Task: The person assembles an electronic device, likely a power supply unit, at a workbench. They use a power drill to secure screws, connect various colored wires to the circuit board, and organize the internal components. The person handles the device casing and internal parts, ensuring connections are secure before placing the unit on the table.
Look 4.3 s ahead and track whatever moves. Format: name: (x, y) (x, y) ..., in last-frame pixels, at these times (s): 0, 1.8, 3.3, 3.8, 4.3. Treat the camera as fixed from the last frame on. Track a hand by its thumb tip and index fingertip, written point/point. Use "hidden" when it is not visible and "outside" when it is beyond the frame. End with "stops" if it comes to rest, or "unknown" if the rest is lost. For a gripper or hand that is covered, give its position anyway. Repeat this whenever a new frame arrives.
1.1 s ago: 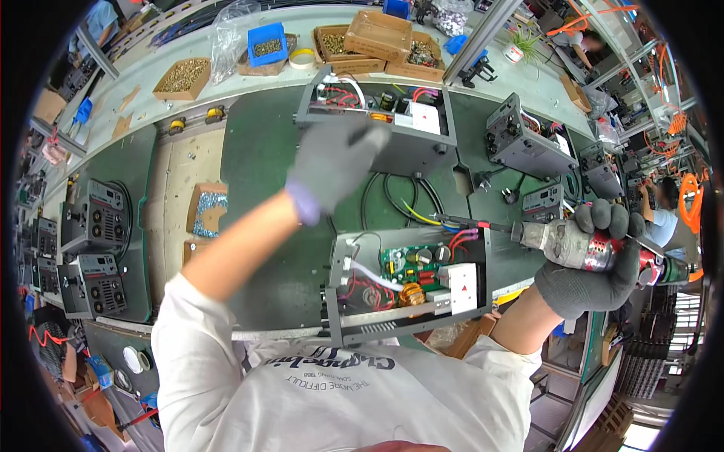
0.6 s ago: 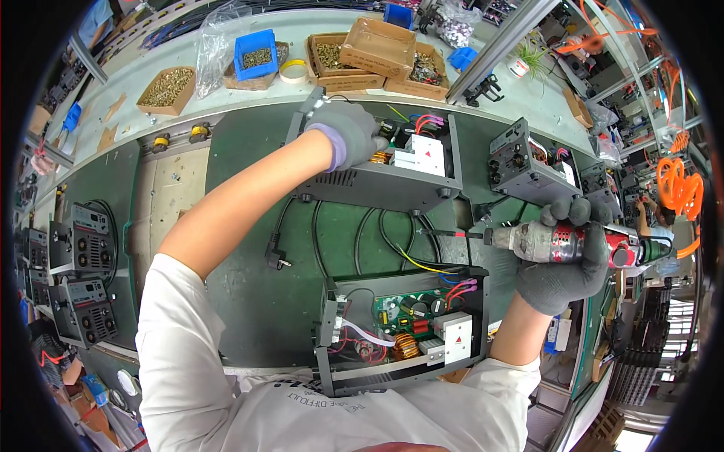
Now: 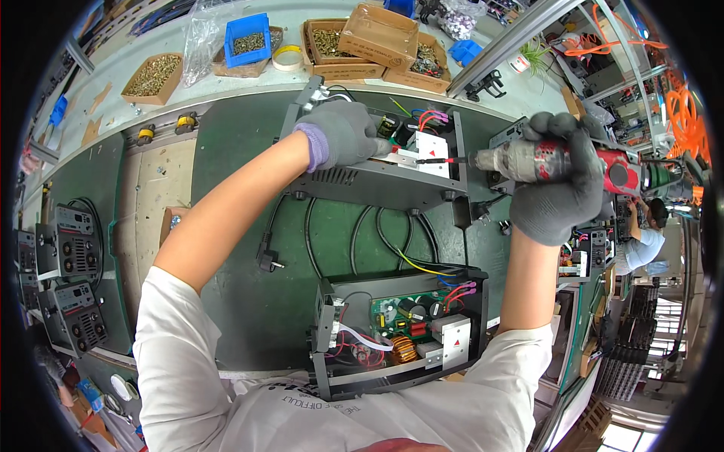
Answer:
red and silver power drill: (549, 162) (485, 94) (537, 162) (528, 161) (542, 173)
open grey power supply unit with metal crossbar: (379, 158) (377, 161) (363, 161) stops
left hand: (387, 149)/(356, 148) (395, 145)/(361, 144) (324, 173)/(345, 175) (332, 181)/(357, 176) (332, 183)/(359, 183)
right hand: (582, 137)/(573, 114) (488, 56)/(468, 61) (611, 146)/(589, 88) (594, 136)/(570, 87) (615, 155)/(592, 103)

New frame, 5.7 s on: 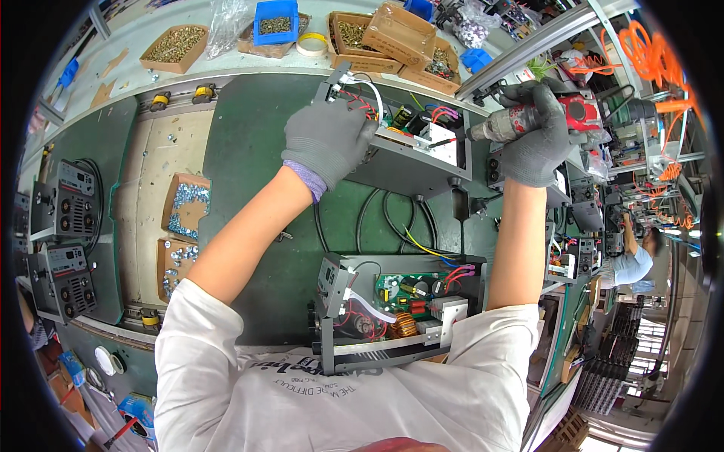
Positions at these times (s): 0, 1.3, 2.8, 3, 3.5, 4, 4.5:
red and silver power drill: (524, 120) (508, 96) (434, 357) (459, 333) (442, 336) stops
left hand: (369, 124)/(356, 123) (219, 147)/(220, 141) (392, 383)/(399, 369) (352, 388)/(308, 316) (356, 381)/(317, 306) (338, 328)/(318, 300) (330, 326)/(317, 303)
right hand: (542, 89)/(534, 80) (509, 62)/(502, 52) (431, 385)/(428, 343) (469, 365)/(465, 322) (461, 348)/(452, 314) (457, 342)/(445, 307) (454, 340)/(437, 310)

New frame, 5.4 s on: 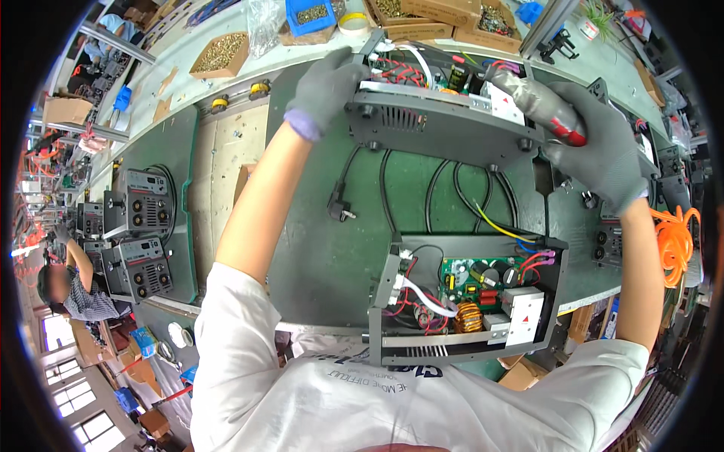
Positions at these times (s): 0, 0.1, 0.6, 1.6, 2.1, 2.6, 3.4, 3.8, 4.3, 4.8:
red and silver power drill: (545, 108) (540, 114) (501, 178) (488, 179) (484, 184) (481, 182) (615, 238) (575, 405) (510, 359) hidden
open grey power supply unit with metal crossbar: (443, 111) (446, 111) (450, 141) (447, 143) (447, 144) (446, 145) (452, 107) (456, 104) (437, 105) (439, 105)
left hand: (357, 75)/(350, 64) (365, 72)/(360, 56) (345, 142)/(343, 105) (330, 145)/(347, 121) (329, 149)/(348, 128) (329, 148)/(347, 124) (372, 71)/(368, 60) (349, 29)/(352, 25) (378, 17)/(386, 39) (386, 16)/(384, 28)
right hand: (560, 148)/(557, 94) (552, 150)/(548, 97) (522, 202)/(509, 152) (510, 206)/(493, 152) (504, 217)/(492, 163) (503, 210)/(487, 161) (605, 278)/(629, 228) (559, 428)/(578, 408) (506, 369)/(514, 359) (508, 354)/(516, 343)

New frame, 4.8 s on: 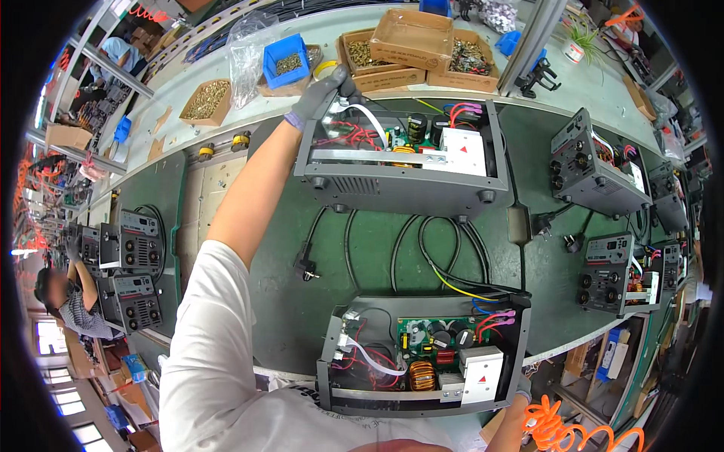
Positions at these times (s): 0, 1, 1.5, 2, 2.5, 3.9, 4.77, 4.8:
red and silver power drill: hidden hidden (474, 400) (510, 401) (543, 385) hidden hidden hidden
open grey power supply unit with metal crossbar: (402, 158) (410, 203) (410, 203) (410, 203) (410, 203) (410, 203) (408, 181) (406, 182)
open grey power supply unit with metal crossbar: (423, 355) (423, 355) (426, 354) (432, 362) stops
green conveyor pallet: (373, 251) (373, 251) (373, 251) (373, 251) (373, 251) (373, 251) (344, 277) (342, 280)
left hand: (345, 68)/(344, 81) (317, 284)/(335, 266) (344, 279)/(344, 296) (325, 321)/(340, 280) outside (257, 348)/(258, 325) (286, 318)/(275, 316) (288, 318)/(277, 316)
right hand: (488, 397)/(498, 386) (477, 400)/(486, 386) (473, 416)/(482, 405) (513, 415)/(521, 412) (542, 385)/(553, 383) (515, 375)/(530, 366) (395, 388)/(404, 379) (393, 387)/(402, 379)

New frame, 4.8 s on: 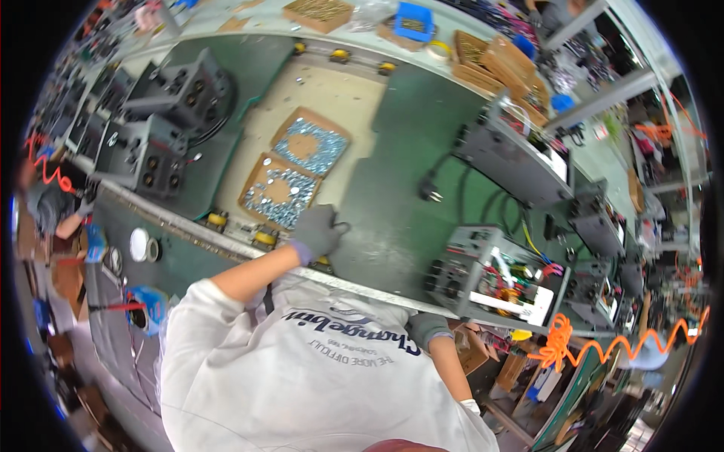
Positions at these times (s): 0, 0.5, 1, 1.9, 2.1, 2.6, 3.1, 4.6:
open grey power supply unit with metal crossbar: (515, 153) (523, 158) (526, 166) stops
open grey power supply unit with loose wires: (144, 156) (144, 156) (160, 165) (177, 182) (181, 184) (127, 157) (231, 168) (229, 185)
open grey power supply unit with loose wires: (181, 90) (181, 90) (201, 96) (252, 100) (252, 102) (342, 33) (330, 25) (302, 70)
green conveyor pallet: (436, 201) (435, 187) (393, 175) stops
green conveyor pallet: (190, 133) (190, 133) (224, 142) (247, 134) (319, 131) stops
left hand: (347, 226)/(331, 222) (360, 248)/(372, 235) (248, 199)/(254, 182) (262, 250)/(257, 224) (266, 247)/(255, 231) (121, 199)/(150, 178) (149, 194)/(161, 168) (197, 133)/(207, 107)
right hand: (409, 327)/(411, 324) (359, 310)/(367, 310) (318, 206)/(341, 197) (301, 130)/(308, 105) (288, 137)/(297, 116) (321, 14)/outside (285, 40)/(278, 36) (282, 190)/(307, 147)

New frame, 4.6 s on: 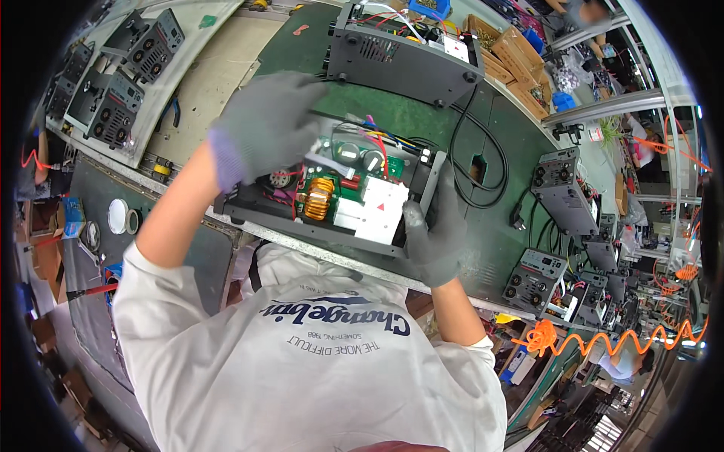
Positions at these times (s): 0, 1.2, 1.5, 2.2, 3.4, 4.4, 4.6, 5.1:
open grey power supply unit with loose wires: (334, 186) (318, 226) stops
left hand: (313, 119)/(320, 84) (364, 182)/(394, 173) (372, 193)/(376, 176) (351, 239)/(351, 187) (354, 249)/(357, 188) (286, 126)/(279, 88) (315, 97)/(329, 77) (349, 130)/(353, 123)
right hand: (415, 206)/(446, 166) (395, 229)/(392, 221) (389, 208)/(397, 200) (400, 203)/(403, 196) (400, 201)/(401, 185) (384, 126)/(387, 114) (380, 126)/(384, 119) (420, 127)/(429, 126)

